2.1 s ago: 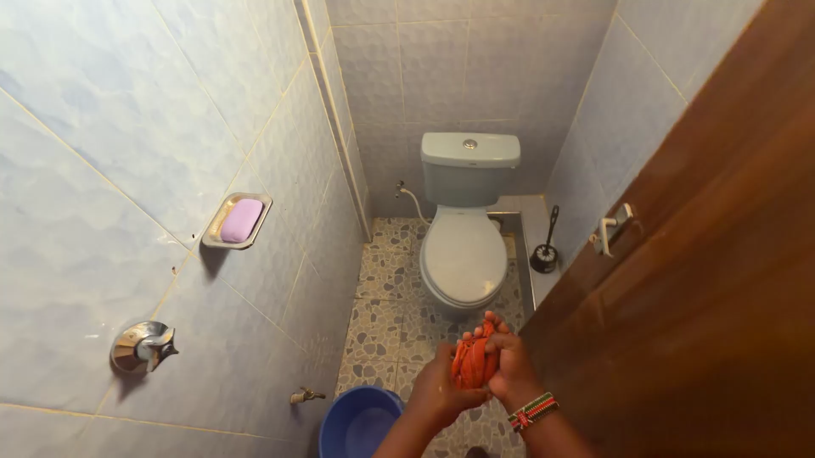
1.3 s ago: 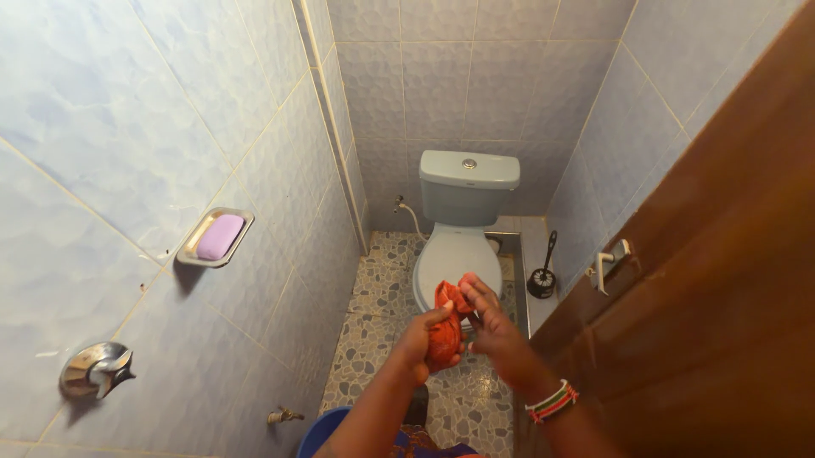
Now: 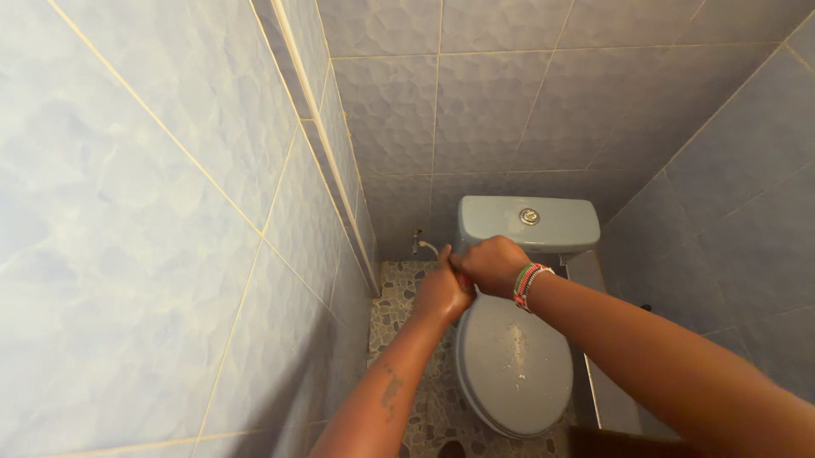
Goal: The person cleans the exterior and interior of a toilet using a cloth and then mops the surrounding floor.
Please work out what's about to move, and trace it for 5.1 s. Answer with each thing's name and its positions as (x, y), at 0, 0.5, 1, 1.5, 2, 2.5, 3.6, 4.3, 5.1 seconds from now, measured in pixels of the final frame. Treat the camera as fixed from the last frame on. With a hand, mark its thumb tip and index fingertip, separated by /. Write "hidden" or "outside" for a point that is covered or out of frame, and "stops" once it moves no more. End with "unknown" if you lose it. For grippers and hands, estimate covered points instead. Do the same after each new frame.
orange cloth: (466, 280) (439, 239) (454, 259) (486, 314) (555, 308) (572, 325) (535, 315) (531, 226) (509, 215)
left hand: (468, 277)/(440, 244) (437, 248)/(425, 211) (487, 296)/(441, 238) (452, 304)/(444, 293) (557, 297)/(555, 286) (547, 317)/(485, 295) (493, 306)/(468, 288) (495, 214)/(470, 182) (498, 310)/(480, 303)
right hand: (478, 276)/(466, 268) (454, 242)/(446, 232) (469, 257)/(468, 252) (546, 321)/(538, 308) (560, 313)/(545, 317) (595, 277)/(560, 276) (581, 315)/(578, 297) (567, 223)/(577, 201) (481, 206)/(484, 186)

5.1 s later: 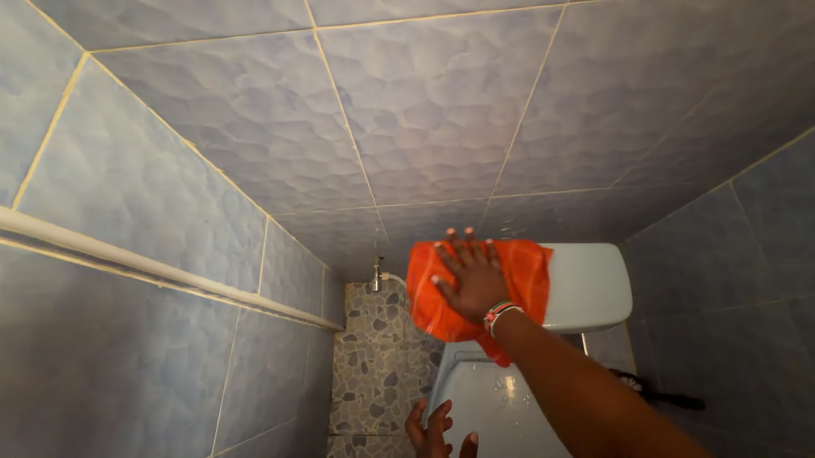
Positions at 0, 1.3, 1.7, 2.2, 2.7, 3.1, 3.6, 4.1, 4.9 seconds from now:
orange cloth: (479, 293) (579, 320) (516, 435) outside outside (589, 438) (592, 343) (612, 312) (546, 346)
left hand: (468, 429)/(445, 405) (478, 447)/(459, 423) (490, 457)/(452, 427) outside outside/(513, 441) (528, 310)/(520, 271) (522, 308)/(523, 271) (517, 307)/(515, 273) (516, 310)/(512, 273)
right hand: (435, 279)/(439, 242) (603, 311)/(637, 304) (530, 426)/(519, 411) outside outside (615, 442)/(606, 408) (586, 358)/(582, 348) (613, 297)/(630, 285) (496, 314)/(468, 286)

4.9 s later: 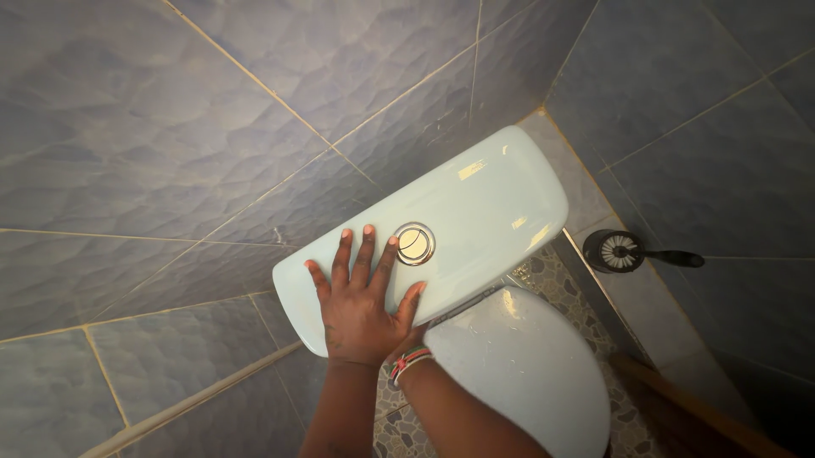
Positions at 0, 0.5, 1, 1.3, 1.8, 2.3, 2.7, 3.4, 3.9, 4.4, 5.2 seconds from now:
orange cloth: (487, 306) (441, 360) (460, 343) (472, 314) (535, 324) (528, 336) (533, 335) (556, 429) (478, 376) (482, 444) (575, 414)
left hand: (420, 285)/(394, 240) (420, 282)/(395, 237) (425, 276)/(400, 231) (419, 276)/(395, 232) (420, 278)/(395, 233) (420, 274)/(399, 227) (416, 267)/(398, 229) outside outside outside outside
right hand: (425, 280)/(381, 259) (473, 307)/(430, 303) (426, 348)/(418, 324) (455, 305)/(455, 285) (533, 322)/(542, 296) (514, 342)/(508, 312) (521, 338)/(519, 308) (539, 435)/(548, 402) (452, 388)/(453, 357) outside (564, 422)/(595, 398)

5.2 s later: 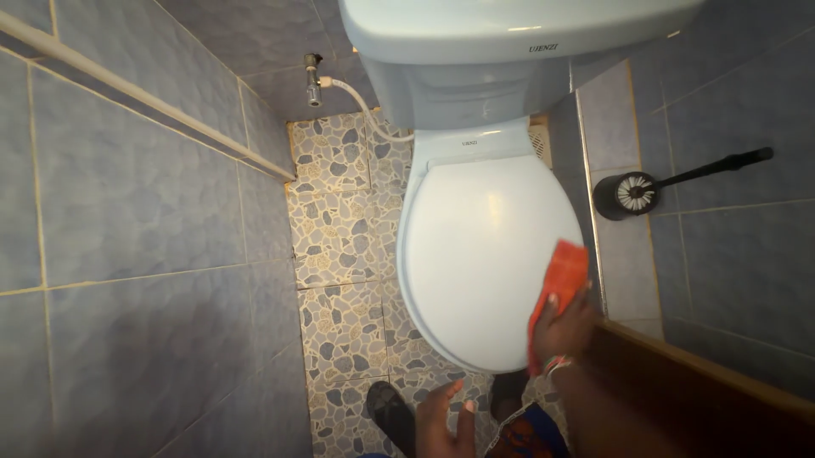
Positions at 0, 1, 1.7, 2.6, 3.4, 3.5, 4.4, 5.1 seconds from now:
orange cloth: (558, 293) (336, 428) outside outside outside outside hidden (360, 427)
left hand: (467, 405)/(457, 387) outside/(404, 447) outside outside outside outside (158, 433)/(128, 434) (383, 427)/(374, 408)
right hand: (545, 297)/(583, 281) outside/(341, 435) outside (371, 431)/outside outside outside outside/(37, 456) (443, 361)/(434, 336)

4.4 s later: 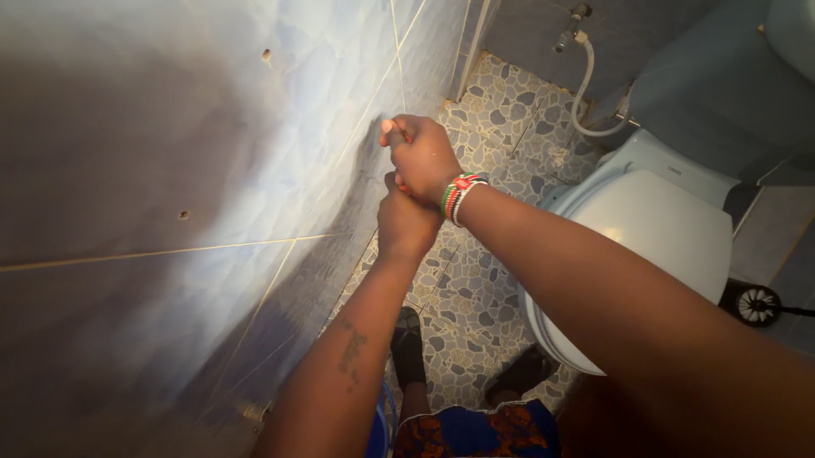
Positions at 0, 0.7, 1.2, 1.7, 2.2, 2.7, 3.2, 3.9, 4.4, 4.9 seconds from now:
orange cloth: hidden (494, 298) (521, 312) (520, 320) (526, 315) (555, 328) (558, 313) (603, 322) (586, 305) (610, 302)
pale blue toilet lid: (637, 265) (637, 265) (613, 287) (658, 306) outside outside stops
left hand: (444, 194)/(406, 180) (519, 309)/(505, 295) (542, 321)/(531, 312) (537, 329)/(533, 322) (553, 328)/(521, 294) (582, 355)/(566, 322) (571, 345)/(548, 298) (625, 342)/(606, 298) (608, 320)/(570, 289) (636, 316)/(594, 288)
right hand: (385, 125)/(387, 149) (575, 303)/(577, 284) (632, 374)/(643, 368) (681, 393)/(684, 385) outside (731, 291)/(717, 277) outside outside outside outside

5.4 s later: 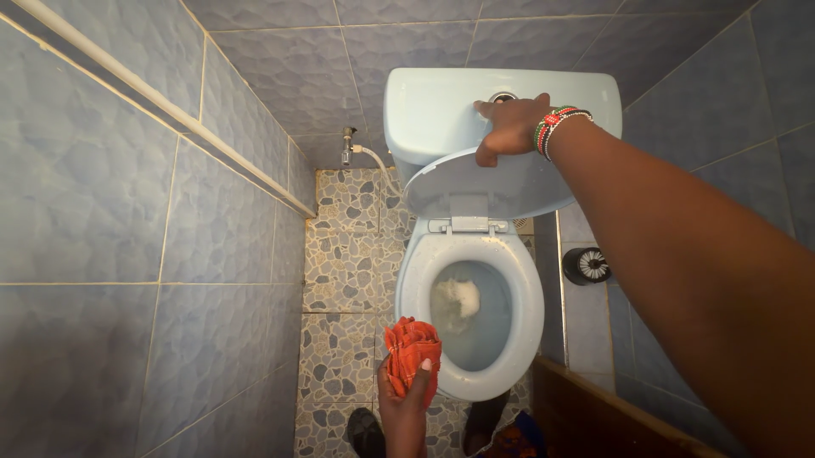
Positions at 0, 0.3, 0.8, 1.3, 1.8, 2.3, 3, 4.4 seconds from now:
orange cloth: (413, 356) (419, 351) (421, 347) (421, 345) (421, 346) (420, 340) (423, 370) (557, 307)
left hand: (424, 360)/(404, 348) (429, 351)/(407, 347) (434, 350)/(411, 343) (433, 350)/(414, 338) (432, 345)/(412, 339) (433, 345)/(414, 335) (408, 372)/(405, 354) (562, 122)/(558, 96)
right hand: (499, 170)/(481, 109) (499, 169)/(481, 110) (500, 168)/(482, 107) (500, 169)/(480, 108) (504, 170)/(480, 108) (497, 166)/(477, 105) (418, 330)/(420, 269) (584, 285)/(557, 269)

